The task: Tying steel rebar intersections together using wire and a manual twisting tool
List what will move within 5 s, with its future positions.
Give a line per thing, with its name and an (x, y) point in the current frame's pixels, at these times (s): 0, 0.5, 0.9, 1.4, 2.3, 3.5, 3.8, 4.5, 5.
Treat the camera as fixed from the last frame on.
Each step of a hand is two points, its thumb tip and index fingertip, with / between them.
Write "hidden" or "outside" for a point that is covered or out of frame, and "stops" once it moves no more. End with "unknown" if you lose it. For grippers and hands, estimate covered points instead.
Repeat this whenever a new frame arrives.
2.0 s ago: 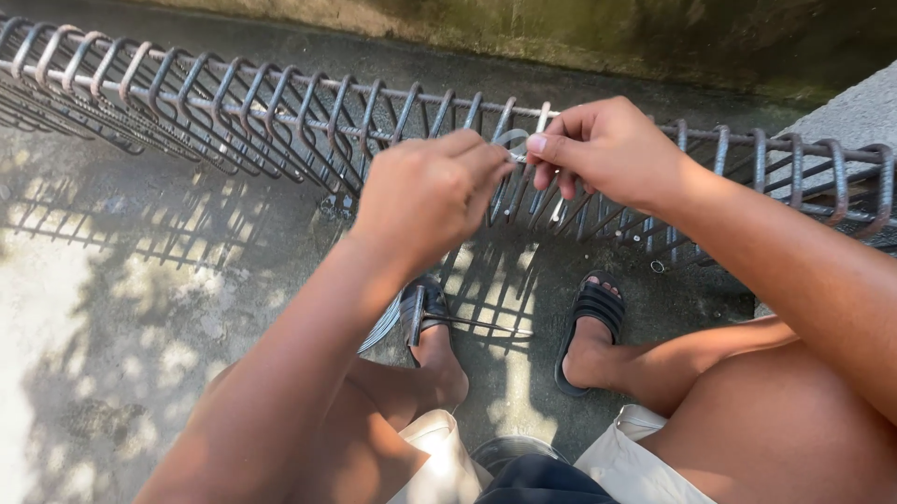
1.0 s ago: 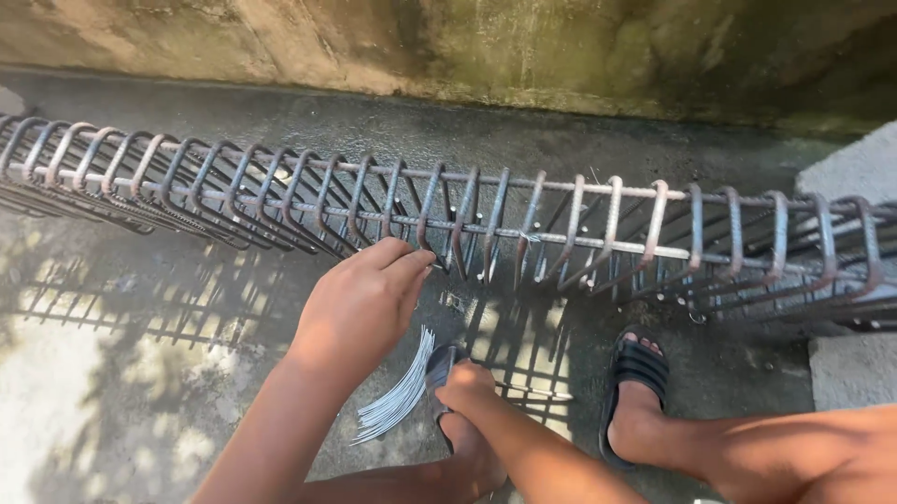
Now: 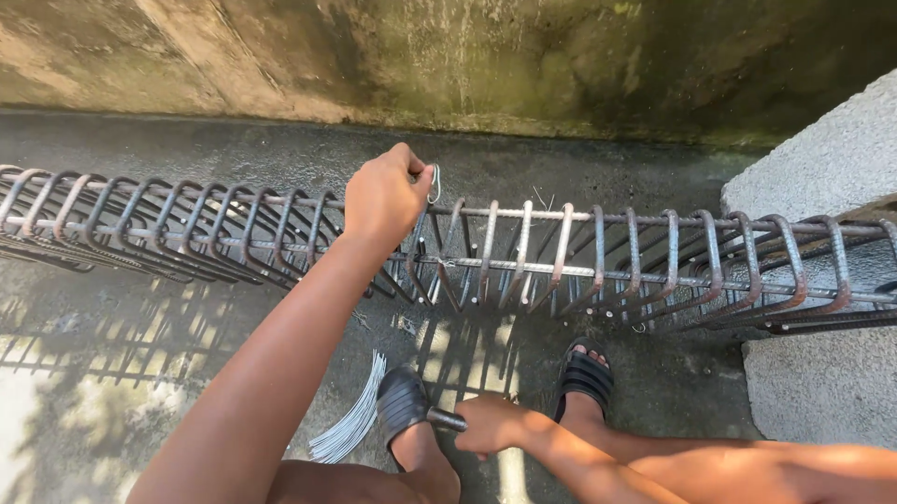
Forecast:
thin silver tie wire: (435, 183) (456, 198) hidden hidden (455, 199) (458, 196) (463, 200) stops
T-handled steel twisting hook: (474, 426) (475, 423) (478, 422) (497, 446) (560, 342) (491, 314) (485, 313) (495, 311) (486, 297)
left hand: (428, 175)/(411, 182) (444, 175)/(433, 180) (447, 195)/(439, 199) (454, 190)/(441, 198) (449, 182)/(440, 193) (446, 180)/(442, 188) (459, 191)/(454, 194) (443, 189)/(451, 192) (450, 188)/(451, 191)
right hand: (468, 443)/(477, 447) (469, 449)/(474, 451) (465, 441)/(474, 440) (491, 472)/(511, 459) (601, 429)/(598, 385) (517, 387)/(502, 336) (504, 382)/(506, 331) (532, 365)/(529, 317) (542, 319)/(530, 303)

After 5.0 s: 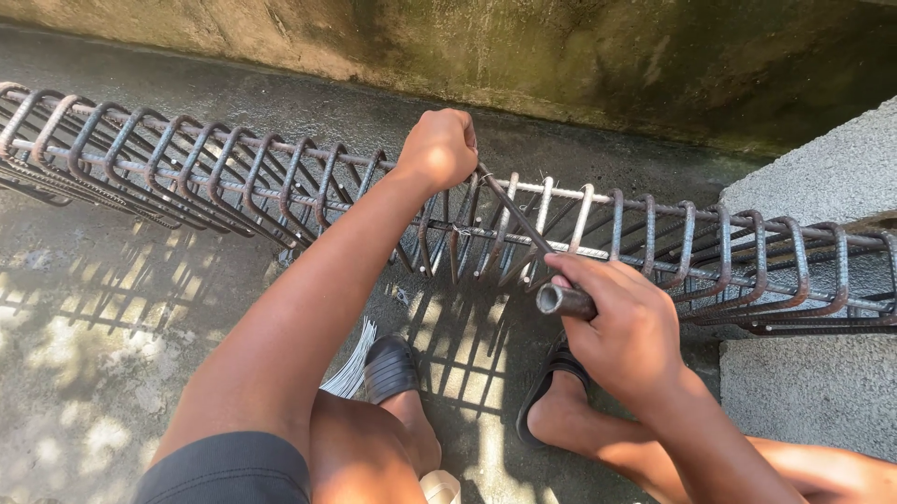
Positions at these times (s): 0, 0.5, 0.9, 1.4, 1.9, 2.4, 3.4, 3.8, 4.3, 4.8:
thin silver tie wire: (482, 171) (487, 173) (487, 169) (483, 161) (483, 158) (478, 155) (495, 156) stops
T-handled steel twisting hook: (533, 234) (578, 216) (599, 184) (601, 136) (580, 119) (565, 110) (561, 125) (557, 121) (556, 117) (550, 109)
left hand: (468, 152)/(469, 154) (463, 154)/(469, 158) (458, 156)/(468, 159) (459, 160)/(464, 159) (455, 160)/(465, 162) (461, 157)/(464, 160) (473, 253)/(462, 249) (474, 247)/(477, 249) stops
right hand: (559, 278)/(551, 262) (623, 245)/(616, 230) (656, 193)/(651, 186) (663, 122)/(677, 140) (647, 81)/(657, 103) (622, 63)/(638, 60) (628, 49)/(630, 55) (615, 40)/(620, 51) (598, 39)/(600, 52) (584, 19)/(572, 40)

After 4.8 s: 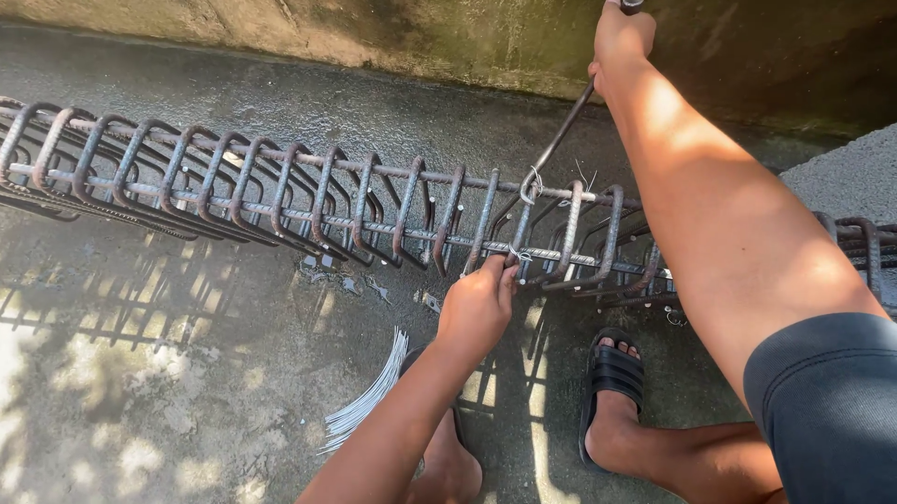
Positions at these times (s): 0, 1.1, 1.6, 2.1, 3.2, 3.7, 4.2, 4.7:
T-handled steel twisting hook: (579, 104) hidden hidden hidden (411, 210) (455, 279) (514, 319) (554, 301)
left hand: (509, 273)/(508, 270) (514, 265)/(507, 267) (512, 265)/(506, 267) (507, 265)/(507, 260) (506, 280)/(506, 277) (506, 278)/(504, 274) (510, 269)/(507, 269) (510, 254)/(507, 262)

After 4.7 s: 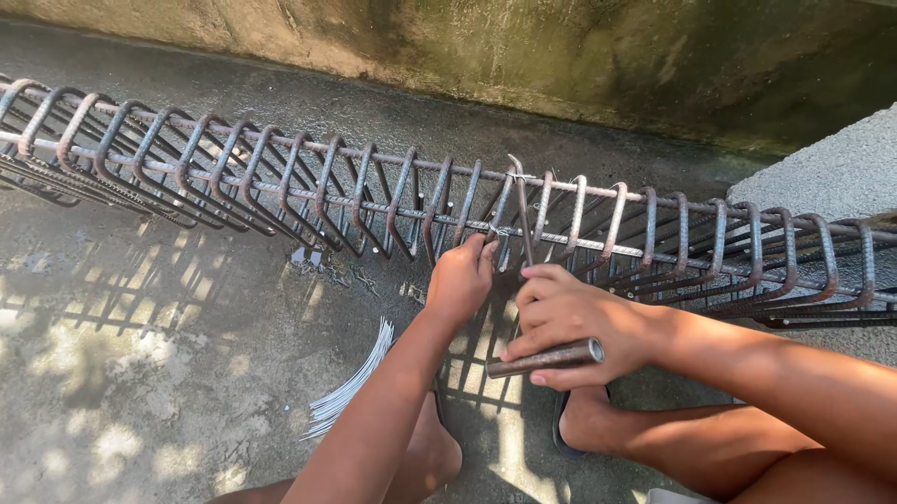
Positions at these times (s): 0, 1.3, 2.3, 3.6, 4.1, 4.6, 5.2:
T-handled steel twisting hook: (531, 273) (450, 260) (578, 144) hidden hidden (698, 336) (710, 363)
left hand: (491, 245)/(488, 254) (431, 237)/(413, 235) (495, 236)/(492, 235) (327, 362)/(327, 367) (347, 370)/(346, 369) (345, 349)/(344, 346) (387, 321)/(394, 315)
right hand: (537, 377)/(507, 359) (394, 330)/(378, 281) (575, 155)/(604, 159) unknown

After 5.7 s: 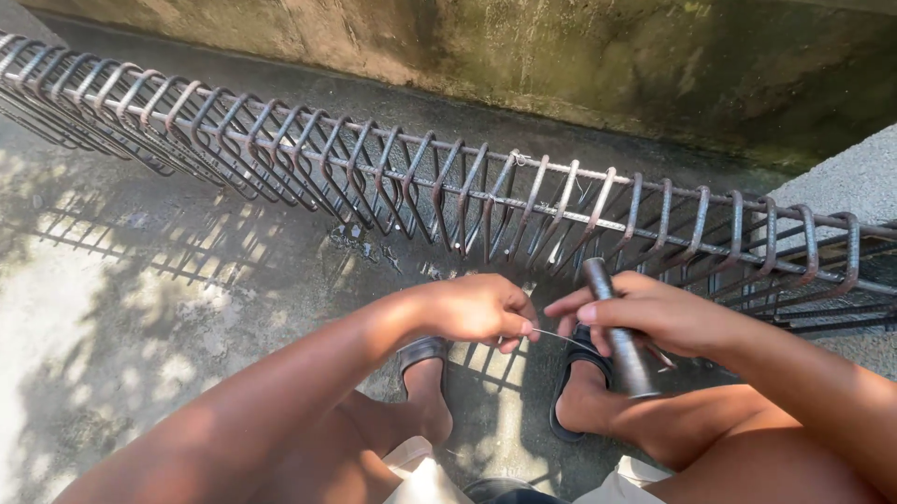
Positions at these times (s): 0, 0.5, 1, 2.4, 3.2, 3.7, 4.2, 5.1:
T-handled steel twisting hook: (625, 336) (595, 347) (618, 318) (577, 306) (594, 279) (590, 304) (632, 334) (649, 357)
thin silver tie wire: (552, 335) (556, 344) (556, 311) (546, 249) (563, 218) (513, 215) (540, 248) (552, 291)
left hand: (528, 329)/(524, 343) (538, 341)/(533, 359) (527, 313)/(505, 340) (541, 203)/(536, 257) (552, 219)/(581, 228) (519, 236)/(522, 239) (516, 235)/(530, 264) (552, 320)/(541, 279)
right hand: (590, 315)/(558, 313) (569, 349)/(567, 351) (592, 314)/(589, 314) (549, 295)/(553, 311) (566, 264)/(569, 271) (556, 285)/(545, 280) (573, 279)/(568, 299) (578, 293)/(578, 317)

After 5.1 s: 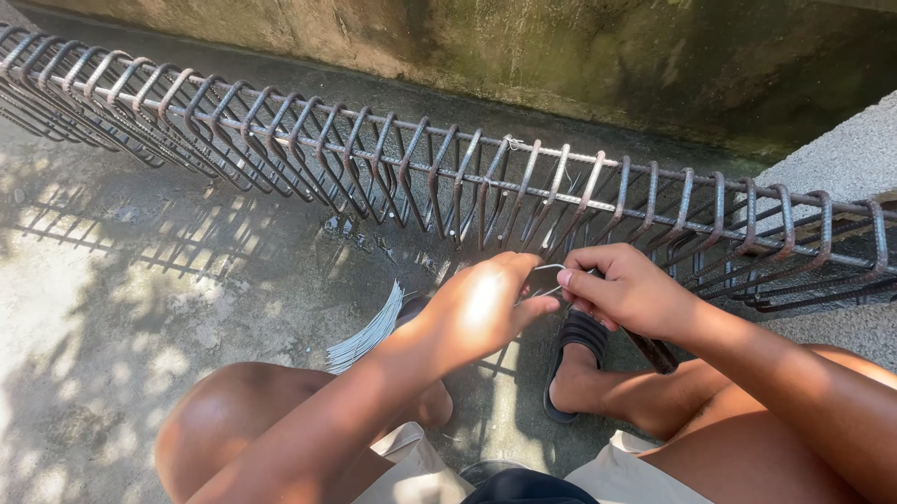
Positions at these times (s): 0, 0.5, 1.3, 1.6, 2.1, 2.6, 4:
T-handled steel twisting hook: (642, 339) (616, 305) (575, 325) (576, 309) (578, 308) (583, 304) (638, 370)
thin silver tie wire: (547, 277) (549, 305) (520, 364) (524, 351) (525, 343) (525, 326) (528, 306)
left hand: (548, 305)/(535, 266) (530, 321)/(550, 274) (499, 378)/(499, 375) (501, 381)/(491, 374) (507, 354)/(492, 362) (495, 330)/(498, 329) (506, 311)/(500, 298)
right hand: (572, 279)/(572, 302) (551, 324)/(565, 318) (540, 384)/(543, 372) (537, 365)/(541, 358) (540, 356)/(547, 354) (544, 340)/(551, 343) (546, 309)/(551, 330)

